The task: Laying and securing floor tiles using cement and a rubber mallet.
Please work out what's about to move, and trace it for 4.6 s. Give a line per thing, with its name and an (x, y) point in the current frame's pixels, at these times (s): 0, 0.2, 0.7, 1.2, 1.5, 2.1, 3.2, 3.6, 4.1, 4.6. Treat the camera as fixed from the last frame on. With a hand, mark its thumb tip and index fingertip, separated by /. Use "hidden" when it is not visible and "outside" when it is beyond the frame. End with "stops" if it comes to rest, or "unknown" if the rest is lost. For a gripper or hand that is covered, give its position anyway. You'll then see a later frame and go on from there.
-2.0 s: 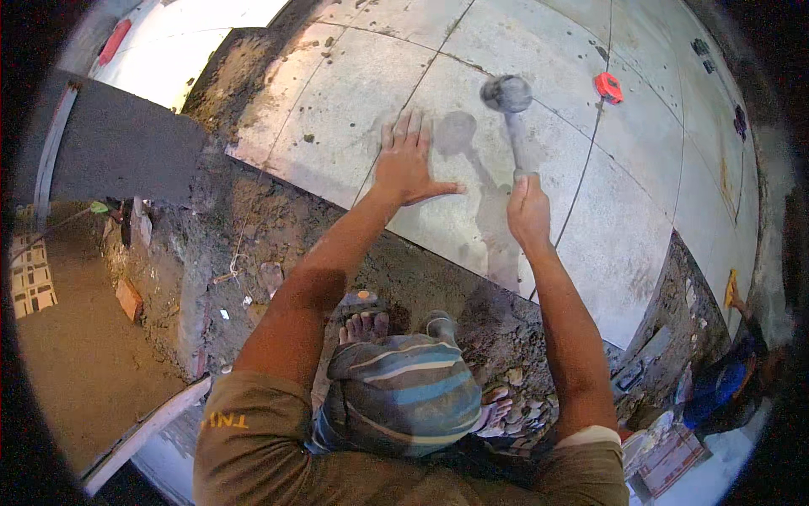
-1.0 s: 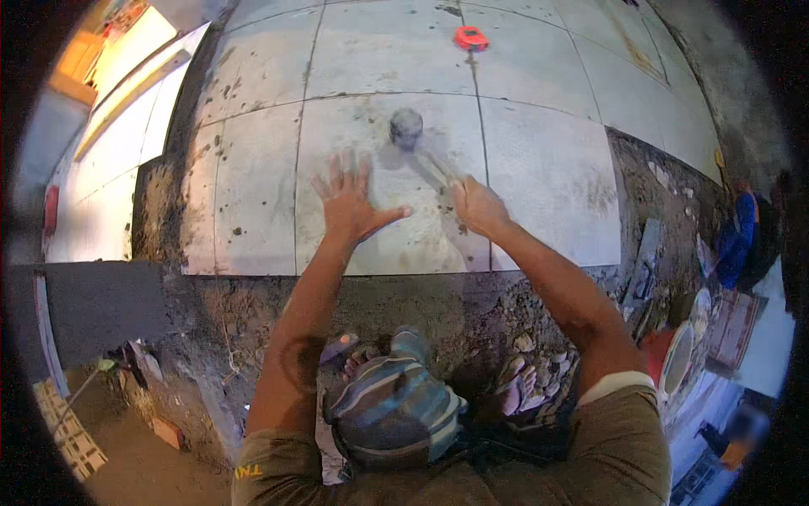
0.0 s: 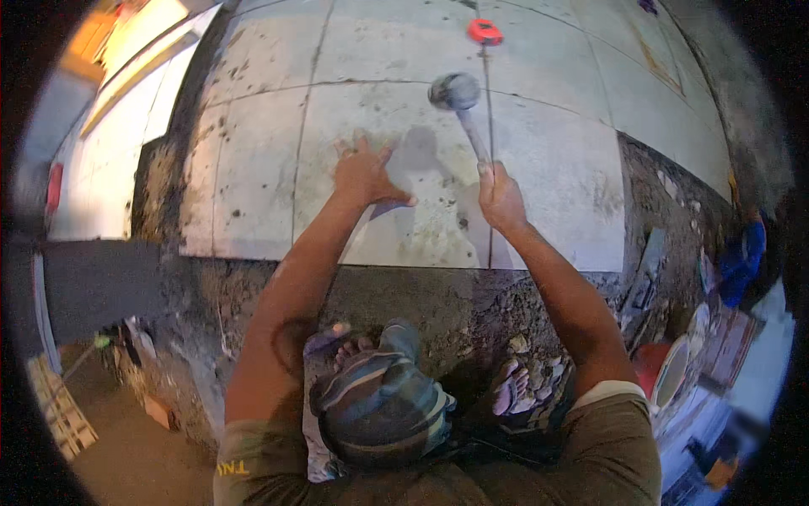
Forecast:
rubber mallet: (463, 108) (447, 110) (417, 196) (409, 149) (388, 131) (403, 109) (609, 203) (479, 202) (441, 119) (710, 252)
left hand: (403, 200)/(391, 135) (410, 207)/(390, 142) (378, 223)/(308, 188) (375, 223)/(300, 190) (387, 218)/(327, 163) (389, 217)/(347, 147) (482, 237)/(496, 166) (418, 212)/(400, 137) (426, 216)/(402, 142) (493, 235)/(489, 162)
right hand: (478, 169)/(484, 173) (468, 171)/(474, 178) (469, 233)/(474, 232) (443, 211)/(447, 205) (429, 170)/(437, 174) (443, 163)/(451, 167) (605, 278)/(597, 287) (509, 252)/(510, 253) (475, 170)/(483, 179) (651, 300)/(627, 300)

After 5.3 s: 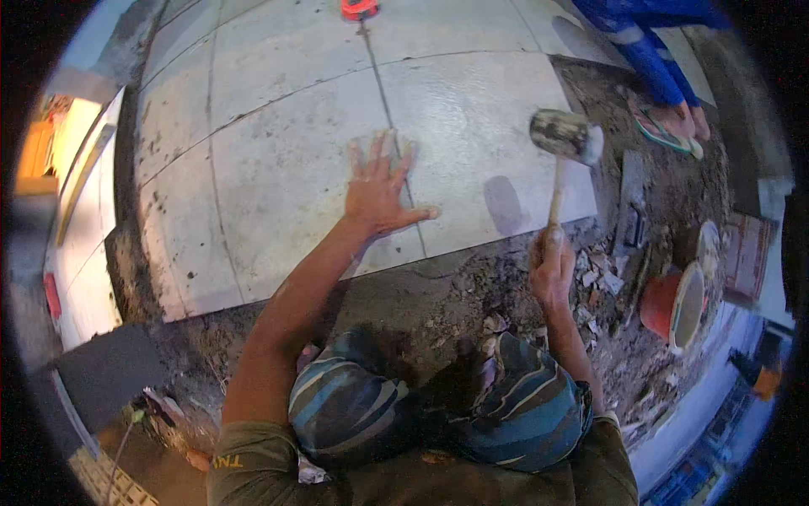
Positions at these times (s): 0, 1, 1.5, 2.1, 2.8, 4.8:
rubber mallet: (562, 156) (548, 324) stops
wide stained tile piece: (512, 142) (512, 142) (512, 142) (546, 129) (654, 274) (636, 496)
narrow tile piece: (434, 152) (434, 152) (439, 157) (443, 153) (436, 159) outside
left hand: (435, 213)/(414, 143) (433, 224)/(406, 176) (443, 224)/(424, 214) (435, 217)/(426, 221) (416, 246)/(424, 254) outside
right hand: (559, 230)/(540, 245) (591, 203)/(602, 201) (575, 181)/(584, 193) (601, 180)/(593, 185) (672, 367)/(667, 379) outside

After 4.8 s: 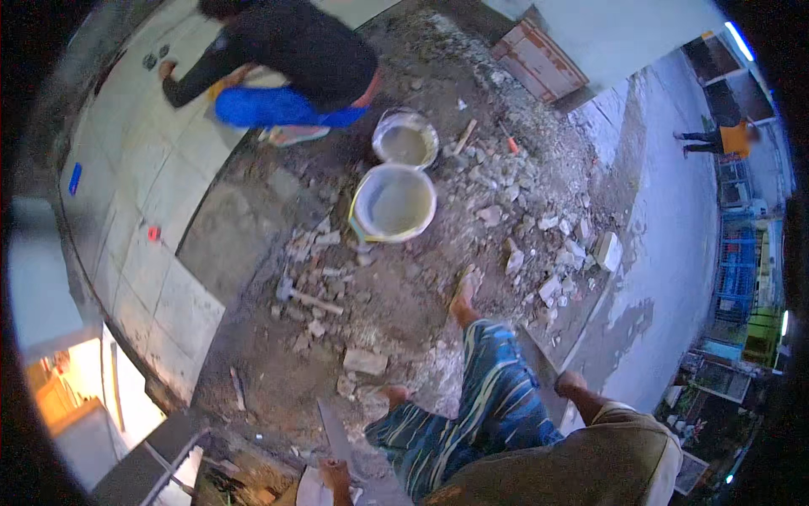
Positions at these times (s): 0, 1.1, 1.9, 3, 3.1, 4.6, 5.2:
wide stained tile piece: (538, 357) (567, 179) (569, 123) (576, 118) (576, 118) (576, 118) hidden
narrow tile piece: (335, 436) (523, 110) (580, 123) (567, 131) (541, 143) (423, 293) (292, 450)
left hand: (342, 464)/(331, 464) (511, 113)/(502, 109) (577, 124)/(564, 124) (570, 138)/(554, 137) (548, 163)/(532, 156) (475, 250)/(464, 252) (315, 458)/(324, 455)
right hand: (556, 385)/(560, 383) (591, 181)/(590, 187) (591, 110)/(590, 113) (571, 80)/(572, 73) (564, 71)/(568, 63) (500, 228)/(478, 232) (330, 283)/(331, 276)

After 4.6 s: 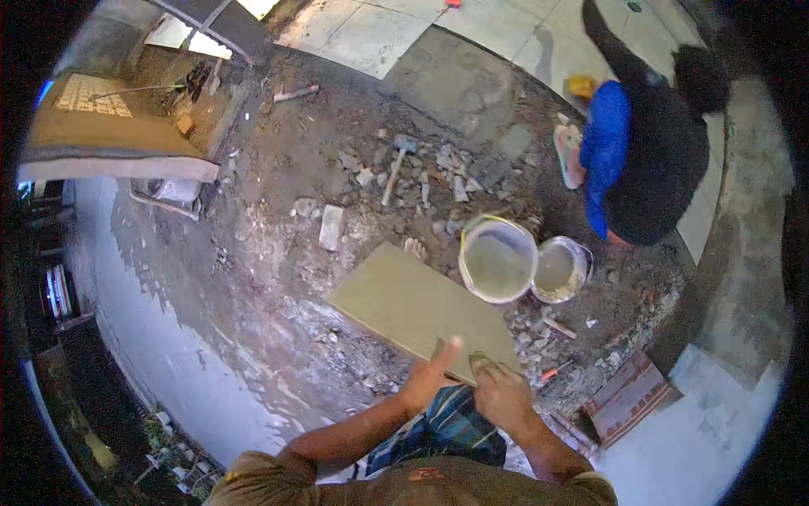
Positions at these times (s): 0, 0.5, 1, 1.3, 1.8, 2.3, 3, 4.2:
narrow tile piece: (417, 310) (243, 170) (251, 147) (252, 160) (248, 155) (242, 145) (248, 158) (255, 147)
flat rectangular trowel: hidden (503, 156) (503, 156) (475, 137) (478, 176) (479, 209) (445, 49) (408, 88)
left hand: (460, 367)/(456, 350) (235, 185)/(238, 193) (227, 167)/(230, 168) (218, 178)/(221, 177) (212, 172)/(214, 176) (221, 158)/(224, 161) (215, 174)/(220, 176) (235, 167)/(234, 172)
right hand: (480, 388)/(478, 367) (422, 202)/(429, 202) (509, 183)/(519, 200) (458, 141)/(478, 154) (466, 182)/(465, 198) (479, 223)/(480, 224) (429, 42)/(427, 50) (404, 68)/(415, 78)

